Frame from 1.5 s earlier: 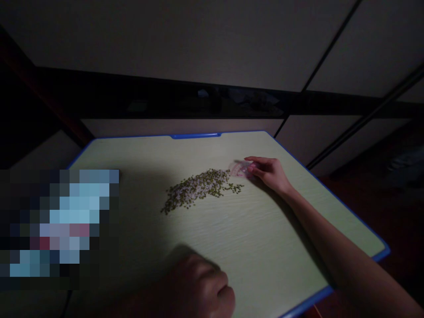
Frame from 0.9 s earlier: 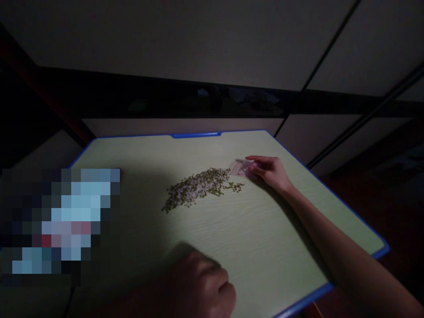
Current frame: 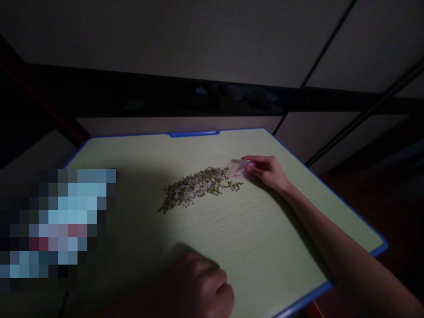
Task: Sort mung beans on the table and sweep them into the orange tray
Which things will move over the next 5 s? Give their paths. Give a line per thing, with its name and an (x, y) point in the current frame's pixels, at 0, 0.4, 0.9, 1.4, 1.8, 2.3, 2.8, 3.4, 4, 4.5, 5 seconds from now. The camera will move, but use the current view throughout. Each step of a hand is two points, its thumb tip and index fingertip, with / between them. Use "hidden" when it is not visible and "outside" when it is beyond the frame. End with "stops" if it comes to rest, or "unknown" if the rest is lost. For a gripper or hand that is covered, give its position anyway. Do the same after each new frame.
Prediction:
small clear plastic scraper: (238, 169) (238, 170) (236, 171) (233, 174) (232, 174) stops
right hand: (245, 169)/(239, 162) (243, 170)/(237, 163) (242, 171)/(237, 163) (240, 173)/(234, 165) (238, 173)/(232, 166) (237, 175)/(230, 167) stops

